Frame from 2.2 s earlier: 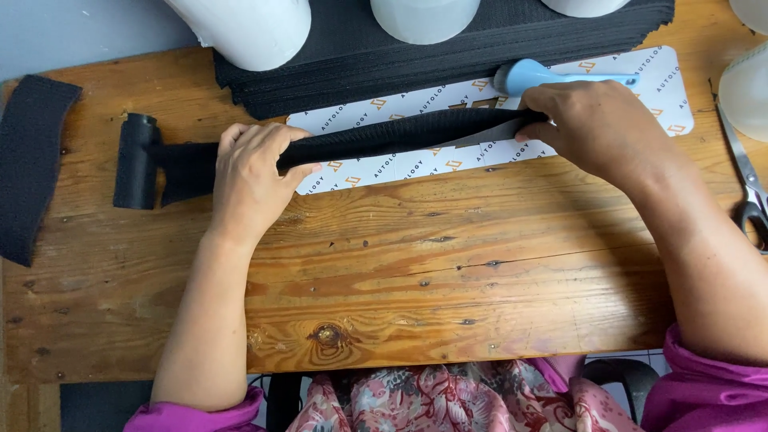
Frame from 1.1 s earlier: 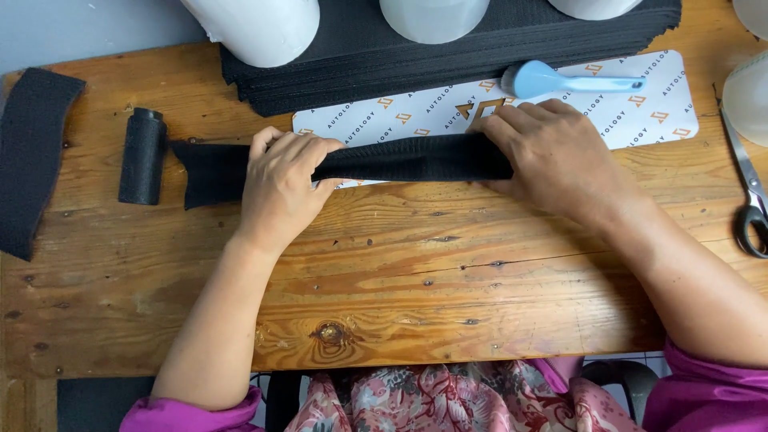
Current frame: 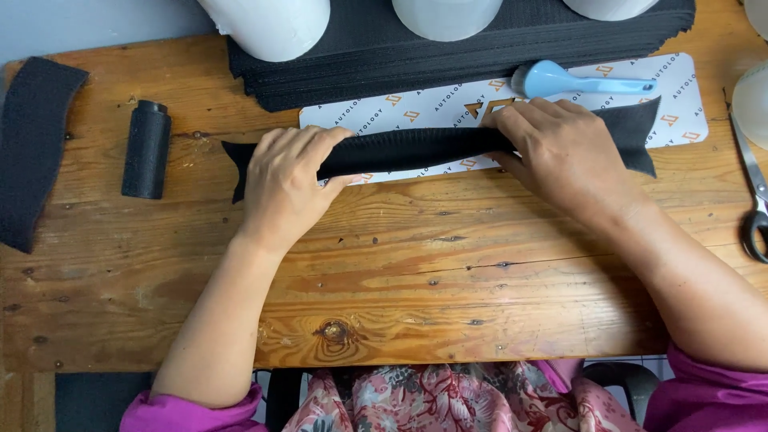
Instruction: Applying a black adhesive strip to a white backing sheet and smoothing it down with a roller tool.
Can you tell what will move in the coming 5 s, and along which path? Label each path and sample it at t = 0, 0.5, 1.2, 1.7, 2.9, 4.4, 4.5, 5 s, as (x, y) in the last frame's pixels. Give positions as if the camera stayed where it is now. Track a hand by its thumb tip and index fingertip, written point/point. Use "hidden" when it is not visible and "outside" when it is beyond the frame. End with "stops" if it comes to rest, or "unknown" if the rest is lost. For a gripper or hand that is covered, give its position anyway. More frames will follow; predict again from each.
black fabric strip: (438, 146) (462, 133) (473, 156) (473, 148) (478, 133) (475, 146) stops
left hand: (350, 178)/(348, 135) (343, 173)/(326, 128) (360, 181)/(346, 142) (336, 170)/(329, 145) (334, 171)/(320, 134) (342, 167)/(340, 140) (343, 169)/(340, 140) (329, 178)/(325, 125)
right hand: (496, 153)/(497, 129) (504, 141)/(516, 114) (461, 169)/(476, 143) (483, 164)/(484, 125) (509, 144)/(524, 120) (502, 153)/(504, 137) (500, 149)/(503, 136) (512, 158)/(509, 117)

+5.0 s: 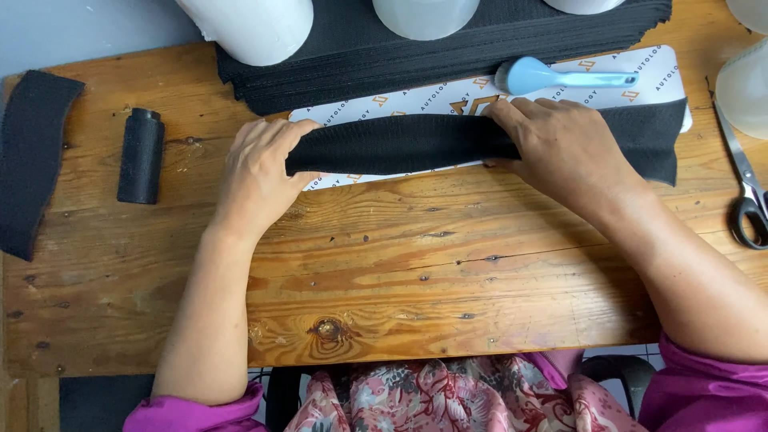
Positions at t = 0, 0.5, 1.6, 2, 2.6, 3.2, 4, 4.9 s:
black fabric strip: (466, 139) (461, 146) (433, 133) (422, 134) (428, 146) (426, 151) (423, 138) (407, 161)
left hand: (321, 178)/(315, 127) (318, 175)/(312, 124) (315, 168)/(306, 122) (314, 168)/(293, 120) (318, 194)/(319, 110) (341, 185)/(342, 125) (334, 165)/(318, 104) (350, 186)/(368, 147)
right hand: (500, 154)/(495, 113) (477, 183)/(476, 106) (496, 143)/(497, 119) (499, 156)/(505, 111) (498, 184)/(498, 89) (509, 164)/(497, 98) (534, 124)/(533, 81) (532, 150)/(540, 92)

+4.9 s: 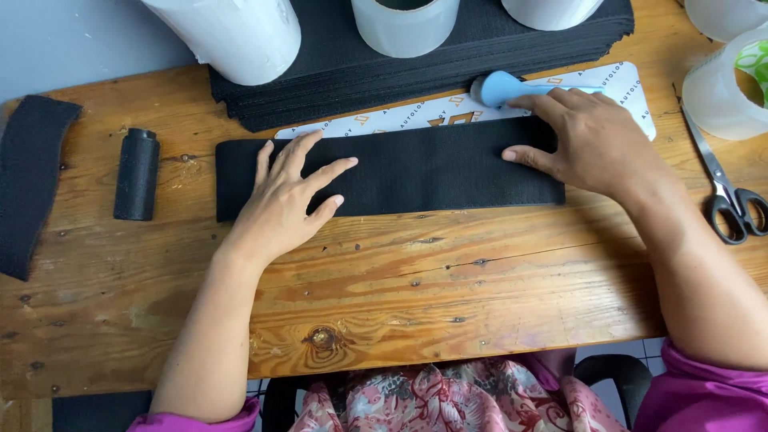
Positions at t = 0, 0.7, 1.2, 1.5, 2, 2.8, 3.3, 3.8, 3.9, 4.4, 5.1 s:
black fabric strip: (391, 172) (379, 171) (383, 164) (382, 166) (378, 170) (393, 157) (418, 149) (424, 150) (421, 148) (421, 146) (434, 164)
white printed backing sheet: (462, 122) (462, 122) (462, 122) (462, 122) (462, 122) (462, 122) (462, 122) (462, 122) (462, 122) (462, 122) (463, 146)
left hand: (337, 198)/(353, 160) (317, 202)/(361, 148) (441, 205)/(454, 160) (442, 199)/(455, 154) (441, 198)/(447, 148) (435, 187)/(428, 127) (412, 192)/(404, 146) (408, 186)/(408, 154) (408, 184)/(410, 151) (400, 184)/(414, 143) (418, 198)/(422, 152)
right hand: (509, 157)/(514, 103) (510, 148)/(506, 128) (507, 130)/(506, 102) (539, 130)/(536, 100) (532, 129)/(538, 114) (552, 119)/(539, 108) (581, 103)/(577, 91) (589, 112)/(586, 97) (589, 110)/(590, 98) (571, 120)/(598, 95) (473, 159)/(478, 112)

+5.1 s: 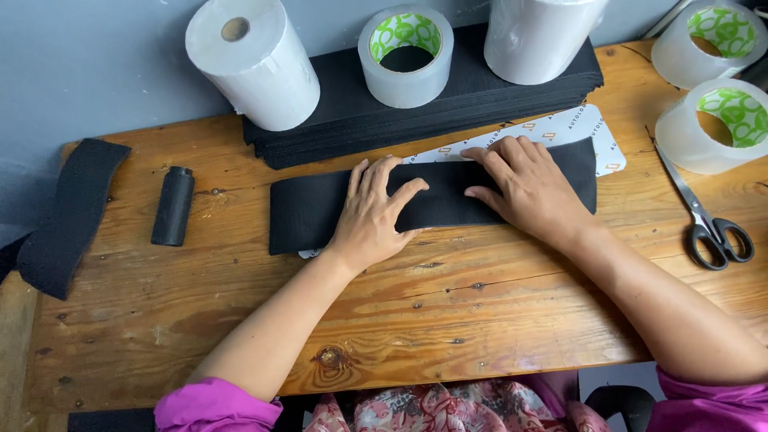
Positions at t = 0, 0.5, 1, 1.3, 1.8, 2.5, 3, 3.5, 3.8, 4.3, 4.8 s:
black fabric strip: (434, 196) (446, 189) (454, 185) (452, 182) (449, 180) (450, 180) (448, 187) (446, 187) (440, 185) (438, 186) (437, 197)
left hand: (420, 227)/(423, 186) (367, 195)/(365, 153) (309, 205)/(305, 185) (307, 187)/(293, 183) (297, 185)/(286, 182) (279, 175)/(281, 168) (277, 179)/(277, 175) (275, 178)/(271, 162) (278, 182)/(266, 171) (278, 193)/(272, 180) (276, 190)/(270, 184)
right hand: (469, 192)/(472, 151) (493, 174)/(500, 145) (497, 167)/(505, 139) (499, 170)/(507, 139) (500, 167)/(511, 139) (498, 169)/(508, 141) (492, 172)/(501, 144) (490, 174)/(499, 145) (484, 177)/(491, 149) (487, 169)/(499, 151) (499, 171)/(504, 167)

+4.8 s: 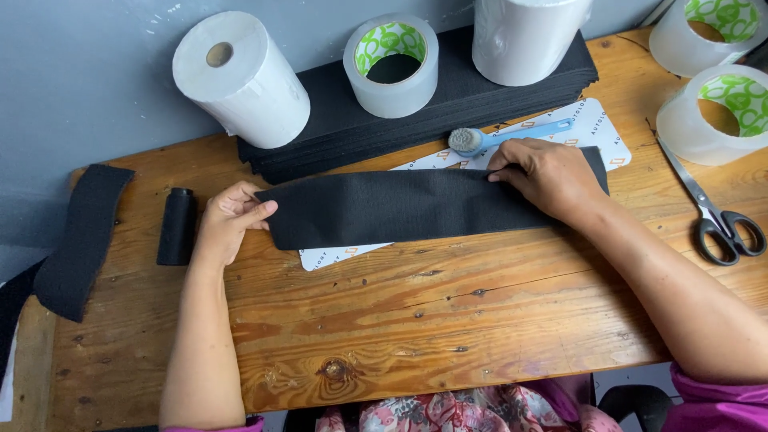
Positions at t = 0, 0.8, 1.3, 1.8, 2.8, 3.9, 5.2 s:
black fabric strip: (434, 204) (445, 204) (442, 204) (442, 205) (433, 209) (422, 198) (412, 199)
left hand: (275, 206)/(269, 200) (302, 210)/(293, 204) (306, 215)/(300, 193) (315, 214)/(317, 185) (309, 215)/(304, 205) (303, 214)/(275, 211) (296, 210)/(269, 202)
right hand: (495, 174)/(500, 170) (489, 172)/(492, 167) (488, 171)/(494, 168) (482, 175)/(488, 165) (497, 181)/(504, 167) (534, 168)/(540, 149) (537, 171)/(553, 153)

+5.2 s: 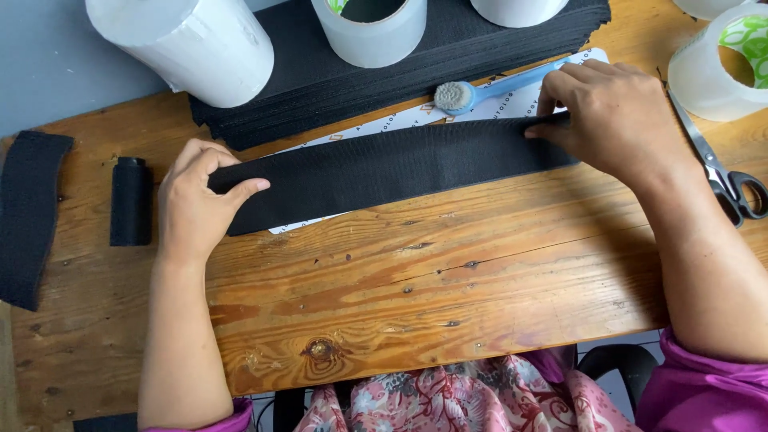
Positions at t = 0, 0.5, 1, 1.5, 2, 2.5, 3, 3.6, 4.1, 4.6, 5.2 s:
black fabric strip: (398, 166) (406, 146) (404, 134) (405, 142) (402, 127) (401, 148) (391, 133) (383, 164) (373, 168) (381, 163) (395, 165)
left hand: (266, 180)/(233, 172) (227, 175)/(199, 182) (224, 184)/(211, 185) (223, 185)/(210, 173) (231, 172)/(202, 174) (213, 201)/(197, 197) (222, 202)/(207, 187) (225, 205)/(203, 195) (209, 203)/(195, 189) (218, 205)/(183, 164) (358, 212)/(360, 199)
right hand: (535, 131)/(555, 109) (561, 116)/(585, 87) (573, 113)/(574, 83) (579, 125)/(570, 82) (582, 121)/(577, 103) (572, 110)/(577, 99) (554, 119)/(540, 75) (478, 160)/(444, 141) (437, 196)/(428, 170) (436, 184)/(438, 175) (452, 176)/(446, 181)

